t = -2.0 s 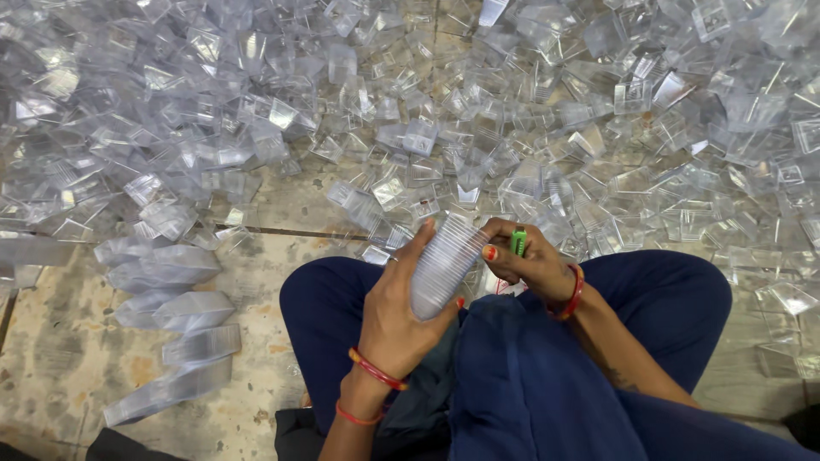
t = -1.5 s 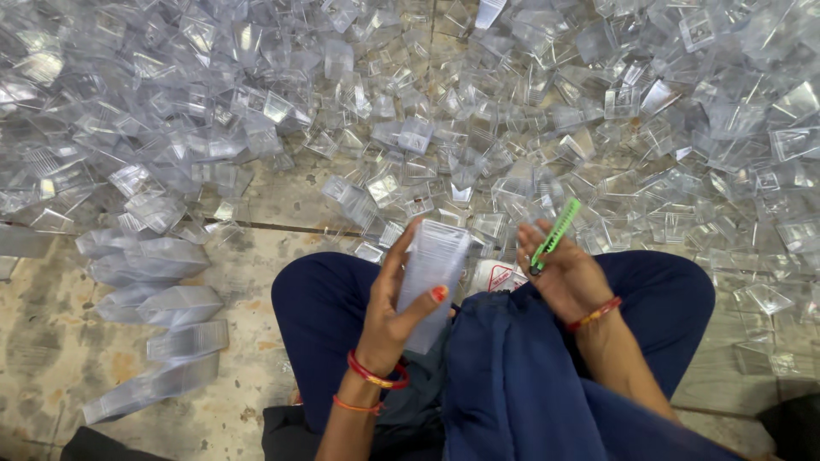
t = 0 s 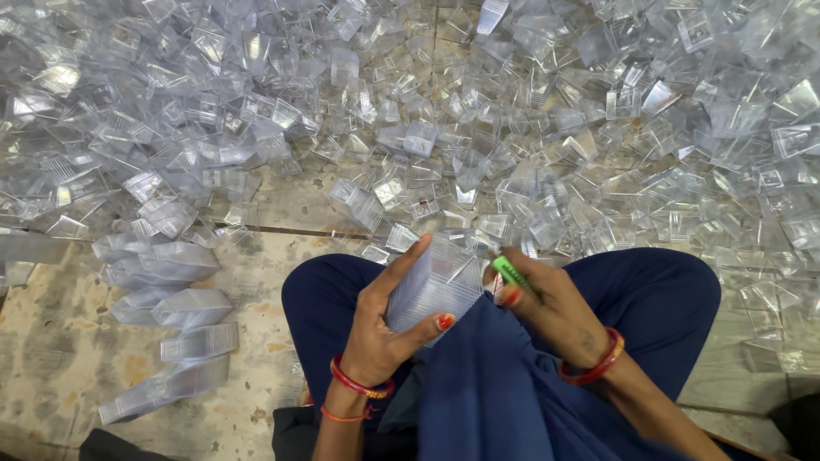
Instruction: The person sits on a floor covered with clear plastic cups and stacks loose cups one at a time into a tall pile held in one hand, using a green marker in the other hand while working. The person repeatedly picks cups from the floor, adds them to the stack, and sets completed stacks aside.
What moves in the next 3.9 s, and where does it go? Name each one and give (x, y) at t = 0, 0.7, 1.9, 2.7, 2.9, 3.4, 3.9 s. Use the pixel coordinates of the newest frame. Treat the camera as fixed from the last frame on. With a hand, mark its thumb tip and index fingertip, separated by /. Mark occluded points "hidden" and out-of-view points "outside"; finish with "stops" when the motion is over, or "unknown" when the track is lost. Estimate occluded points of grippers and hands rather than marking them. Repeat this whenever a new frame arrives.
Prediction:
tall stack of clear plastic cups: (432, 289) (432, 275) (462, 297) (461, 289) (459, 289) (460, 292) (447, 312)
left hand: (448, 324)/(428, 239) (450, 304)/(427, 225) (477, 327)/(464, 247) (476, 316)/(461, 238) (476, 316)/(461, 240) (478, 321)/(463, 243) (429, 314)/(450, 264)
right hand: (502, 291)/(493, 288) (471, 290)/(486, 293) (486, 324)/(485, 256) (477, 310)/(489, 254) (473, 314)/(481, 251) (479, 323)/(496, 281) (526, 250)/(520, 280)

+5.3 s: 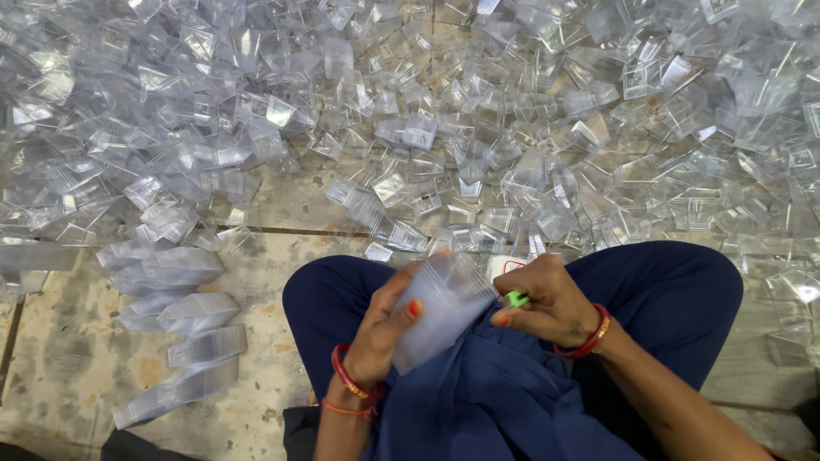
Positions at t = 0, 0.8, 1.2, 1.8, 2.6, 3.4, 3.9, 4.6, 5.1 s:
tall stack of clear plastic cups: (439, 311) (373, 291) (372, 298) (446, 307) (451, 316) (450, 311) (446, 321) (454, 333) (444, 338)
green utility knife: (515, 300) (548, 201) (539, 196) (495, 261) (508, 264) (517, 253) (535, 252) (530, 259) (544, 255)
clear plastic cup: hidden hidden hidden hidden hidden hidden (479, 252) (487, 266) (550, 311)
left hand: (412, 300)/(433, 247) (348, 276)/(374, 227) (346, 281)/(366, 227) (387, 280)/(447, 268) (440, 298)/(444, 257) (436, 298)/(451, 259) (457, 309)/(449, 263) (464, 325)/(466, 261) (452, 321)/(456, 267)
right hand: (496, 324)/(532, 306) (554, 185)/(538, 221) (537, 198)/(528, 220) (460, 282)/(463, 264) (482, 271)/(468, 272) (490, 270)/(483, 275) (504, 252)/(492, 256) (507, 265)/(497, 275) (522, 275)/(506, 268)

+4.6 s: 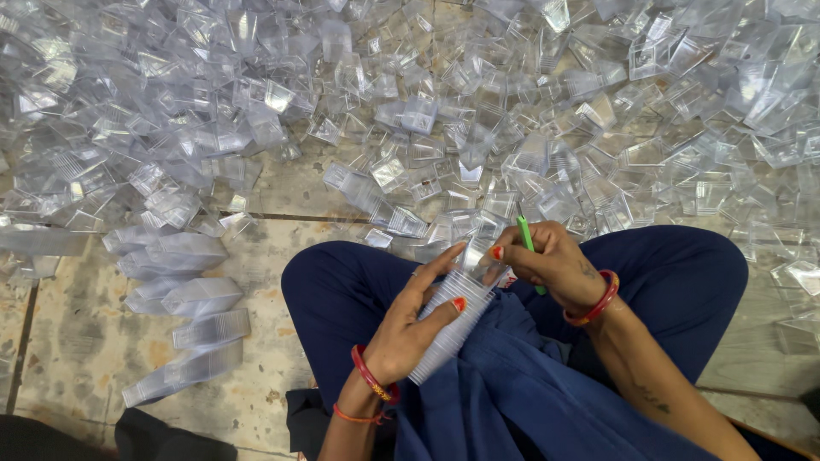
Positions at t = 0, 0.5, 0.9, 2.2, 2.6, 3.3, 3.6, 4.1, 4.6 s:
tall stack of clear plastic cups: (450, 318) (439, 322) (378, 312) (415, 300) (434, 304) (401, 288) (412, 291) (440, 279) (443, 273)
green utility knife: (528, 245) (543, 240) (447, 182) (484, 202) (488, 245) (480, 170) (489, 172) (524, 199) (524, 197)
clear plastic cup: (484, 251) (547, 296) (439, 214) (435, 227) hidden hidden hidden hidden hidden
clear plastic cup: hidden hidden hidden hidden hidden hidden (478, 186) (468, 215) (464, 215)
left hand: (459, 310)/(462, 246) (447, 305)/(452, 252) (358, 280)/(366, 239) (392, 265)/(413, 231) (427, 289)/(428, 246) (383, 262)/(385, 233) (400, 263)/(400, 232) (441, 264)/(435, 220) (447, 265)/(440, 221)
right hand: (504, 250)/(495, 261) (520, 261)/(504, 253) (431, 180)/(415, 183) (452, 214)/(446, 208) (469, 249)/(455, 259) (485, 180)/(483, 164) (480, 184)/(486, 176) (493, 207)/(489, 209) (499, 207)/(491, 207)

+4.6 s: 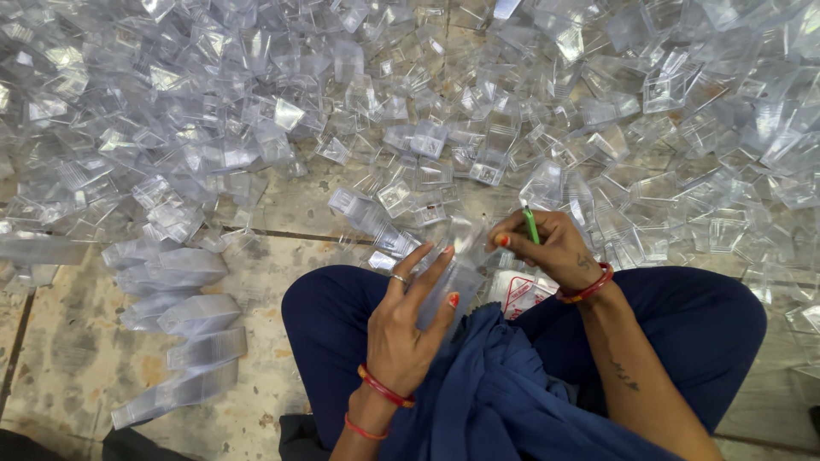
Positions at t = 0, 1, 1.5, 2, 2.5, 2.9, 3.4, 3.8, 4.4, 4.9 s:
tall stack of clear plastic cups: (447, 307) (417, 315) (421, 313) (435, 299) (447, 292) (439, 293) (430, 291) (425, 289) (420, 312) (427, 319)
green utility knife: (532, 228) (467, 160) (460, 161) (522, 212) (502, 241) (505, 204) (475, 255) (477, 270) (473, 256) (470, 265)
clear plastic cup: hidden hidden hidden (471, 241) (461, 264) hidden hidden hidden hidden hidden
left hand: (451, 300)/(445, 254) (414, 302)/(407, 259) (422, 298)/(415, 251) (443, 291)/(432, 246) (454, 293)/(443, 248) (442, 300)/(429, 254) (438, 309)/(424, 263) (434, 299)/(420, 261) (390, 276)/(413, 245) (398, 288)/(429, 260)
right hand: (506, 238)/(497, 237) (468, 173)/(472, 153) (466, 178)/(473, 160) (496, 231)/(483, 224) (480, 250)/(465, 249) (506, 210)/(493, 211) (465, 301)/(484, 273) (458, 287)/(479, 282) (460, 280)/(477, 274) (473, 316)/(474, 283)

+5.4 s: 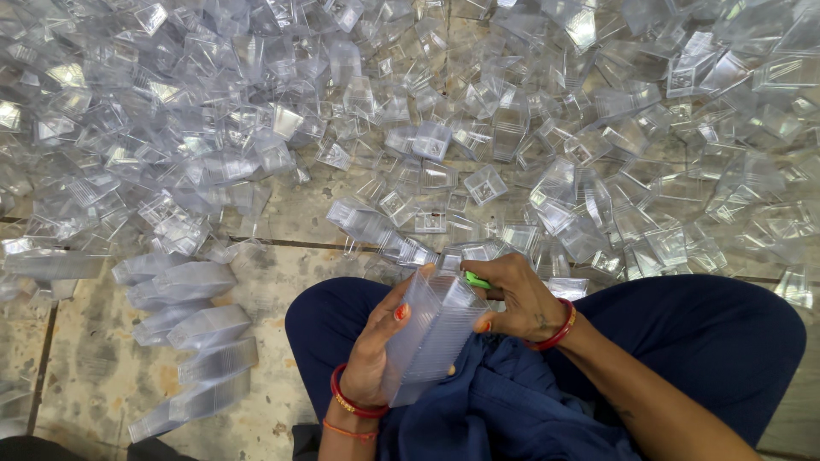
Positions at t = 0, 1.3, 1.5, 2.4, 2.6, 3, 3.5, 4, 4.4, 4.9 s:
tall stack of clear plastic cups: (433, 333) outside outside (198, 399) (185, 389) stops
green utility knife: (477, 280) (551, 196) (556, 205) (553, 216) (556, 223) (540, 235) (542, 190) (533, 171) (484, 195) (481, 203)
clear plastic cup: hidden hidden hidden hidden hidden hidden hidden (427, 228) (438, 255) (435, 273)
left hand: (403, 305)/(432, 268) (247, 434)/(262, 403) (268, 438)/(286, 411) (209, 405)/(247, 355) (198, 393)/(232, 352) (219, 378)/(265, 347) (308, 282)/(307, 259) (422, 246)/(424, 223) (412, 245)/(430, 246) (401, 245)/(434, 259)
right hand: (475, 330)/(470, 290) (511, 199)/(521, 198) (521, 206)/(526, 202) (532, 218)/(543, 212) (532, 226)/(544, 219) (519, 239)/(529, 227) (525, 199)/(535, 180) (517, 174)/(525, 169) (496, 196)/(490, 187) (503, 199)/(492, 195)

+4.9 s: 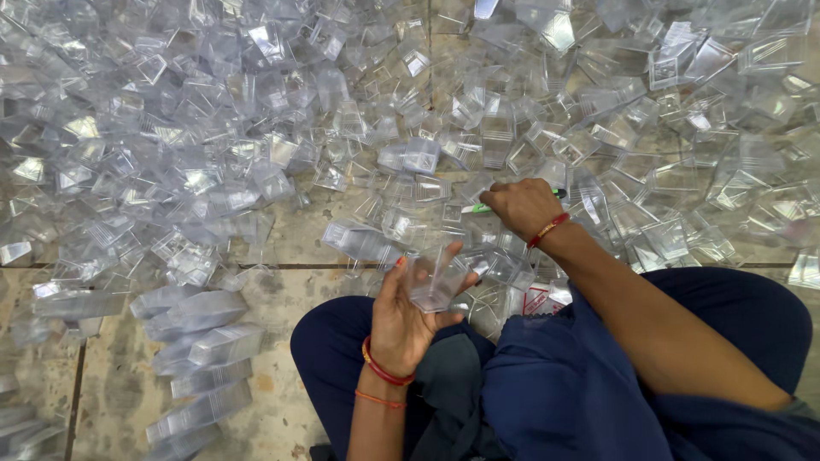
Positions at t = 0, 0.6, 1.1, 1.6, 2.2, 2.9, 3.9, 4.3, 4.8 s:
green utility knife: (479, 207) (484, 181) (477, 197) (474, 198) (475, 208) (531, 155) (535, 161) (532, 163) (527, 164)
clear plastic cup: (434, 283) (440, 280) (439, 283) (441, 284) (450, 273) (488, 205) stops
clear plastic cup: hidden (449, 212) (444, 226) (446, 233) (451, 236) (496, 173) (499, 180) stops
left hand: (399, 259)/(432, 269) (412, 263)/(435, 244) (416, 260)/(433, 243) (408, 262)/(433, 245) (423, 256)/(443, 239) (472, 181)/(490, 172) (473, 186)/(489, 178) (470, 181)/(490, 178) (471, 178)/(489, 174)
right hand: (501, 202)/(490, 199) (465, 199)/(455, 197) (462, 213)/(445, 212) (461, 218)/(444, 215) (463, 227)/(446, 224) (507, 160)/(498, 160) (513, 168)/(503, 167) (511, 169)/(500, 169) (507, 173)/(496, 174)

